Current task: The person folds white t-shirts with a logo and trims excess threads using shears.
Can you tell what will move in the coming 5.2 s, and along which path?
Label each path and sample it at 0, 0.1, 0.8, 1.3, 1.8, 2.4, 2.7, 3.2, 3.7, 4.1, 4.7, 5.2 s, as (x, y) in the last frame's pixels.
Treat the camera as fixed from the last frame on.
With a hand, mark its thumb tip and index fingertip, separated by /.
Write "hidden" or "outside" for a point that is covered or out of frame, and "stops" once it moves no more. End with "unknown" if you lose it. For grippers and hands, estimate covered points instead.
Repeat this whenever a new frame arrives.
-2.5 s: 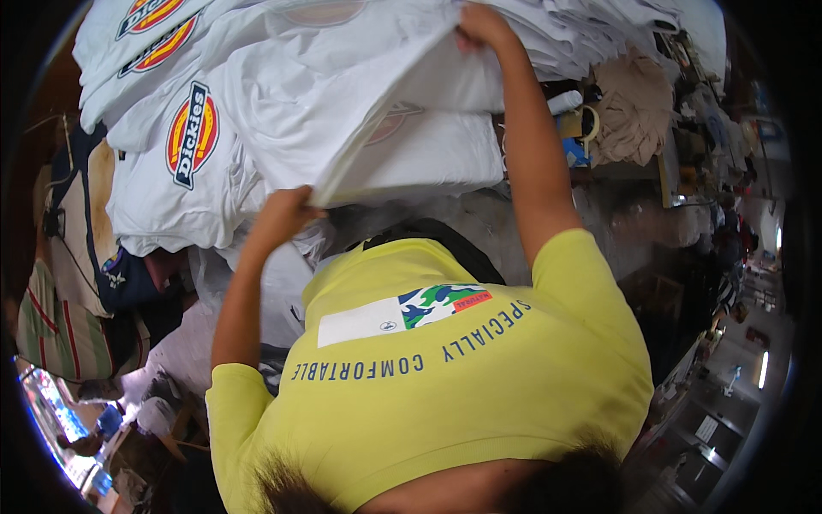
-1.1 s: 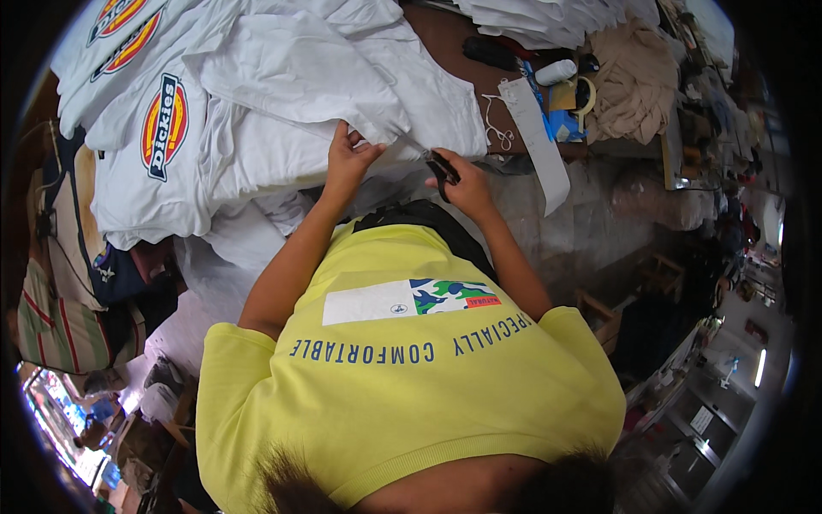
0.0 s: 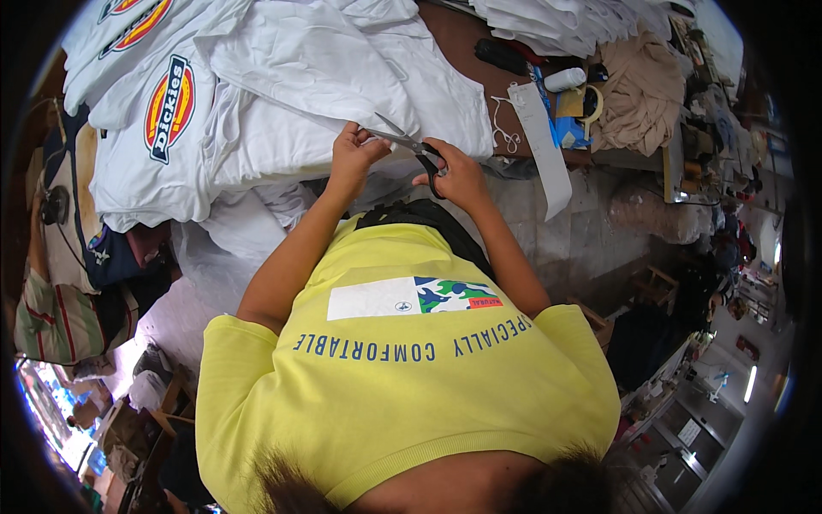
white logo t-shirt: (315, 62) (313, 61) (309, 58) (306, 55) (299, 55) (294, 53) (292, 53) (289, 52) (289, 53) (290, 53) (298, 50) (344, 51)
shears with black and red handles: (420, 149) (420, 149) (417, 143) (409, 136) (399, 130) (395, 126) (391, 123) (385, 118) (380, 115) (379, 115) (541, 127) (528, 110)
left hand: (386, 142)/(378, 126) (386, 140)/(378, 123) (379, 131)/(368, 112) (371, 126)/(359, 105) (365, 123)/(353, 101) (358, 117)/(343, 94) (349, 112)/(334, 90) (342, 108)/(326, 86) (344, 111)/(329, 88) (345, 113)/(329, 89) (290, 72)/(285, 69) (348, 103)/(344, 76)
right hand: (416, 184)/(429, 142) (417, 183)/(430, 144) (414, 178)/(428, 138) (405, 173)/(420, 132) (400, 167)/(414, 126) (394, 162)/(408, 123) (391, 161)/(405, 119) (387, 156)/(401, 114) (382, 153)/(396, 112) (385, 148)/(393, 113) (542, 141)/(547, 123) (520, 120)/(519, 114)

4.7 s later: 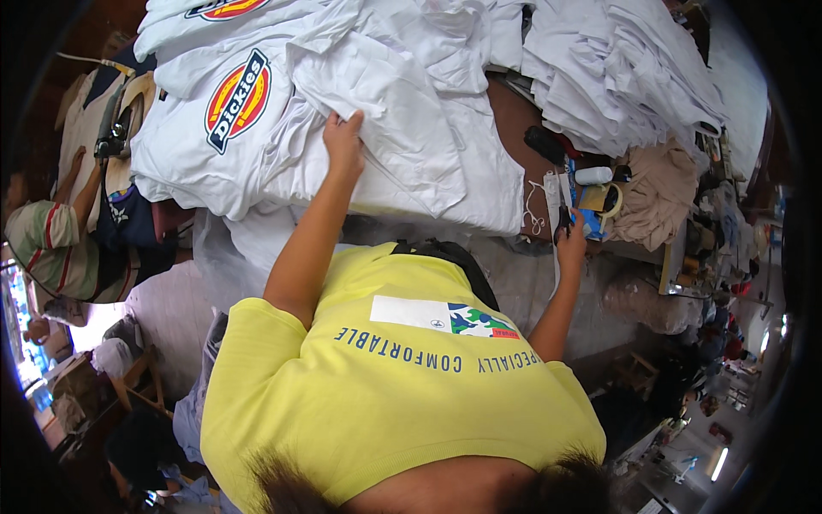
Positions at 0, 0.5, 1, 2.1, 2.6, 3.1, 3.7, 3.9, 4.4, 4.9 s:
white logo t-shirt: (379, 93) (421, 109) (414, 98) (440, 161) (426, 161) (396, 206) (388, 249) (384, 220) (418, 131) (420, 136)
shears with black and red handles: (564, 216) (558, 200) (559, 219) stops
left hand: (367, 111)/(362, 106) (410, 157)/(415, 132) (450, 223)/(442, 191) (330, 145)/(343, 118) (385, 162)/(393, 135) (311, 147)/(323, 123) (290, 202)/(304, 194) (322, 188)/(329, 174) outside (322, 204)/(314, 182)
right hand: (562, 228)/(569, 213) (549, 207)/(549, 202) (445, 156)/(467, 129) (500, 159)/(509, 125) (459, 178)/(467, 142) (472, 154)/(477, 127) (432, 190)/(434, 178) (438, 216)/(434, 204) (619, 79)/(628, 70) (425, 184)/(424, 178)

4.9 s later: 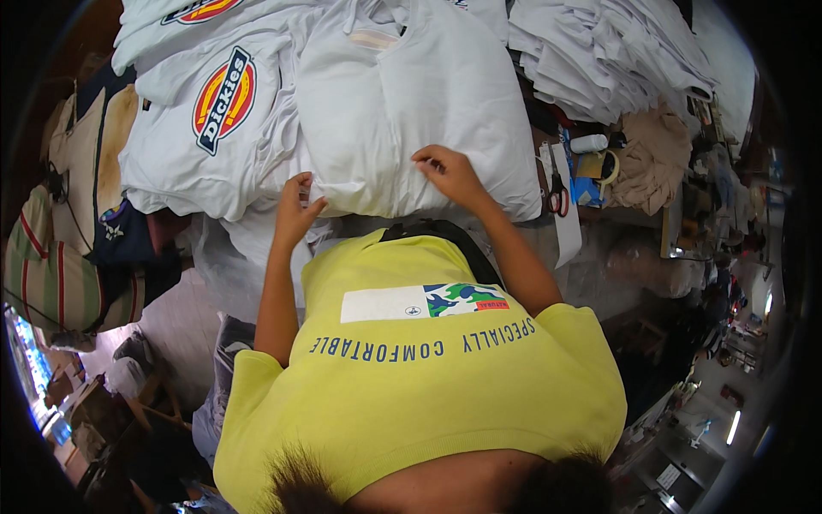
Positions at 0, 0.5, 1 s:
left hand: (319, 195)/(308, 174) (345, 191)/(341, 176) (352, 140)/(347, 117)
right hand: (422, 163)/(419, 157) (371, 235)/(366, 186) (376, 259)/(362, 253)

